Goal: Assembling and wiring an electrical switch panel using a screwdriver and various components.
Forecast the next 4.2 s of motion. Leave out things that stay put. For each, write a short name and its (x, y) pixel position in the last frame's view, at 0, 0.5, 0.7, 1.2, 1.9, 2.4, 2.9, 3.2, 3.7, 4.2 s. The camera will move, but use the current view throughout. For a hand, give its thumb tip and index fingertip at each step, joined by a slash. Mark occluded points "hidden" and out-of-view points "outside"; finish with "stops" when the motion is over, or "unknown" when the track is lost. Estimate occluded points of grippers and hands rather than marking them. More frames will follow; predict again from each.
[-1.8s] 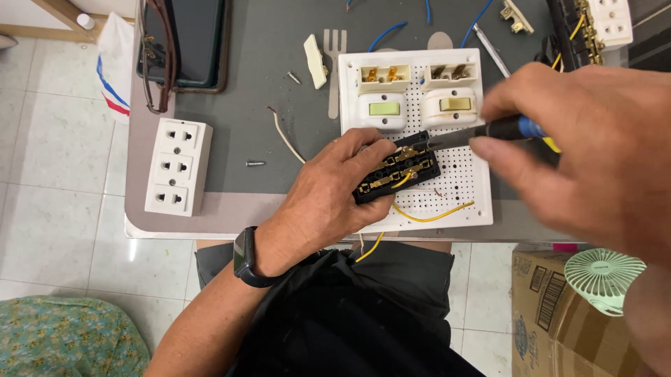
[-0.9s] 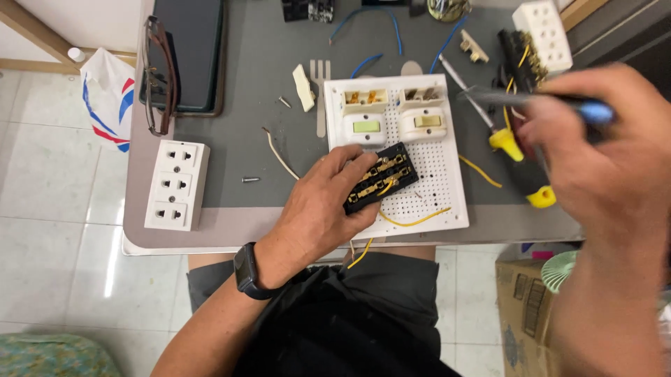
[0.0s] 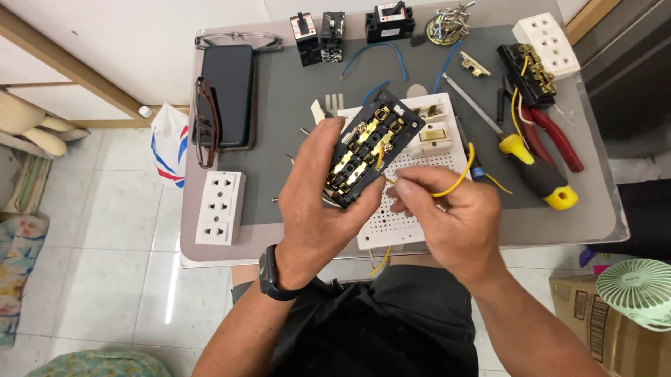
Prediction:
black socket base with brass contacts: (369, 149) (350, 137) (356, 140) (408, 178) (433, 166) (445, 224) (442, 216) (431, 212) (389, 196) (387, 202)
yellow socket wire: (453, 186) (412, 174) (418, 191) (427, 271) (392, 231) (446, 286) (477, 219) (469, 193) (457, 154) (462, 177)
left hand: (373, 172)/(338, 127) (356, 171)/(309, 110) (362, 172)/(317, 111) (393, 203)/(418, 130) (393, 184)/(405, 160) (394, 212)/(400, 215) (377, 240)/(386, 231) (368, 239)/(361, 251) (336, 221)/(319, 237) (330, 223)/(316, 239)
right hand: (401, 188)/(401, 173) (432, 162)/(413, 156) (449, 162)/(472, 124) (461, 175)/(457, 107) (462, 172)/(444, 134) (475, 193)/(441, 158) (464, 191)/(452, 127) (407, 169)/(412, 110) (400, 230)/(402, 171) (367, 240)/(390, 189)

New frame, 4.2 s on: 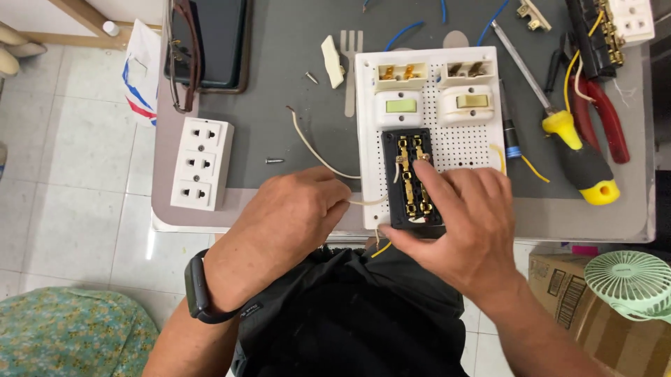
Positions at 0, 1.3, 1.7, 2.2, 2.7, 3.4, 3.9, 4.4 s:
black socket base with brass contacts: (412, 180) (482, 159) (478, 160) (454, 167) (435, 166) (402, 185) (396, 180) (395, 179)
yellow socket wire: (500, 157) (523, 128) (524, 126) (515, 137) (502, 150) (474, 184) (452, 192) (449, 190)
left hand: (340, 198)/(322, 217) (413, 167)/(414, 163) (407, 184)/(415, 174) (397, 159)/(401, 162) (394, 171)/(396, 167) (418, 240)/(412, 159) (402, 230)/(388, 141) (398, 233)/(379, 140)
right hand: (381, 222)/(420, 166) (490, 208)/(520, 162) (484, 208)/(516, 166) (440, 213)/(491, 176) (415, 216)/(470, 194) (478, 214)/(460, 201) (460, 164)/(453, 149) (455, 155)/(441, 150)

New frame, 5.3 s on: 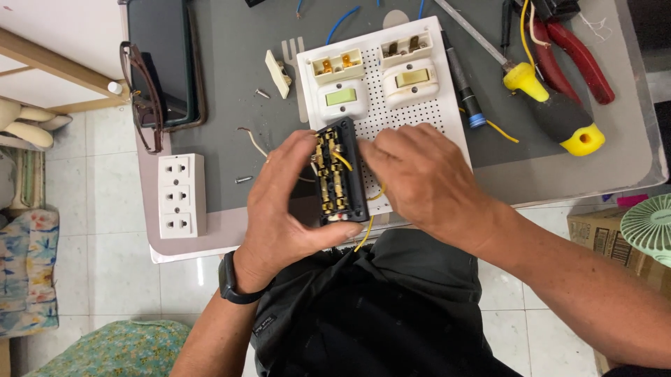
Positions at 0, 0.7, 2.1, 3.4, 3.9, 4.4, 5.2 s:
black socket base with brass contacts: (339, 173) (351, 178) (338, 188) (312, 144) (334, 188) (309, 111) (322, 7)
white perforated switch panel: (383, 117) (383, 117) (383, 117) (382, 112) (382, 110) (390, 102) outside
yellow socket wire: (377, 195) (413, 175) (383, 190) (375, 184) (379, 184) (377, 170) (355, 4)
left hand: (362, 223)/(315, 141) (384, 223)/(352, 138) (381, 225)/(356, 157) (357, 197)/(387, 141) (379, 223)/(354, 133) (391, 186)/(390, 143) (332, 62)/(372, 45)
right hand: (376, 153)/(367, 148) (434, 169)/(424, 162) (389, 179)/(381, 191) (420, 219)/(377, 170) (415, 222)/(379, 160) (454, 161)/(415, 158) (494, 89)/(491, 102)

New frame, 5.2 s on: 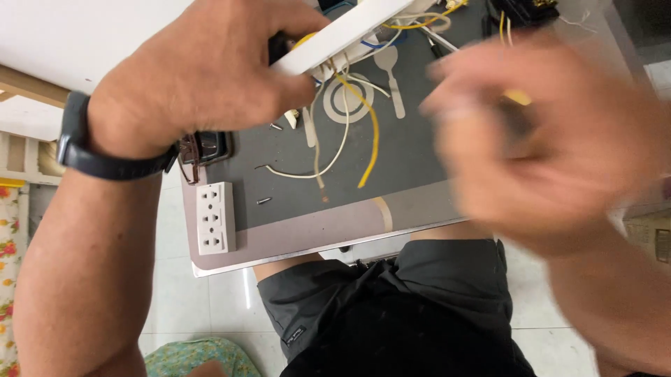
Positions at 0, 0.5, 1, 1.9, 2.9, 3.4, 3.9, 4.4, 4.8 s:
black socket base with brass contacts: (279, 46) (277, 38) (279, 37) (354, 84) (354, 164) (347, 163) (342, 162) stops
white perforated switch panel: (351, 27) (346, 19) (349, 18) (416, 69) (382, 119) stops
yellow socket wire: (304, 40) (300, 33) (346, 88) (386, 167) hidden hidden hidden hidden hidden
left hand: (292, 85)/(326, 67) (292, 75)/(336, 57) (293, 75)/(320, 70) (363, 162)/(381, 54) (387, 207)/(319, 140) (361, 211)/(341, 140) (363, 211)/(316, 130) (340, 209)/(308, 169) (349, 207)/(303, 166)
right hand: (425, 88)/(428, 99) (331, 50)/(328, 65) (331, 60)/(321, 86) (373, 155)/(357, 163) (431, 178)/(435, 163) (413, 170)/(418, 157) (347, 193)/(347, 146) (345, 195)/(340, 138) (347, 194)/(337, 146)

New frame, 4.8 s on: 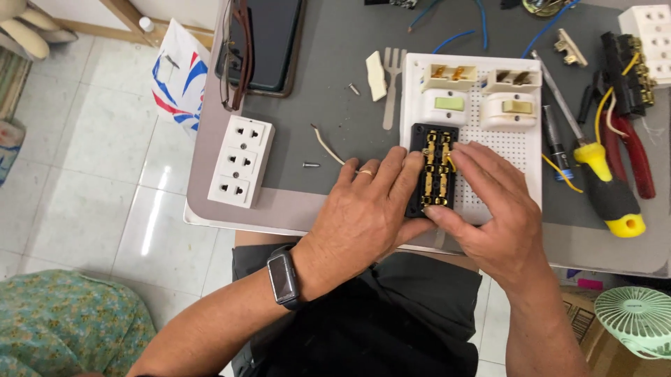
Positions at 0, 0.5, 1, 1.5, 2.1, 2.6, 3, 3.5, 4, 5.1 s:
black socket base with brass contacts: (432, 171) (438, 169) (439, 171) (447, 172) (442, 183) (442, 183) (442, 183) (446, 185) (432, 184) (448, 185)
silver screw: (310, 164) (310, 164) (310, 164) (310, 164) (312, 173) (381, 239) (448, 303) (530, 224) (527, 203) (509, 216)
left hand: (436, 221)/(415, 159) (437, 218)/(425, 167) (444, 219)/(426, 177) (434, 220)/(431, 183) (313, 178)/(310, 176) (395, 267)/(402, 274) (470, 296)/(470, 296) (471, 242)/(468, 149) (444, 235)/(457, 150) (463, 242)/(466, 163)
right hand: (432, 204)/(456, 154) (434, 201)/(459, 168) (445, 198)/(464, 166) (436, 201)/(466, 166) (592, 262)/(581, 241) (464, 325)/(474, 302) (457, 307)/(482, 292) (554, 219)/(549, 218) (549, 191)/(545, 191) (526, 206)/(525, 203)

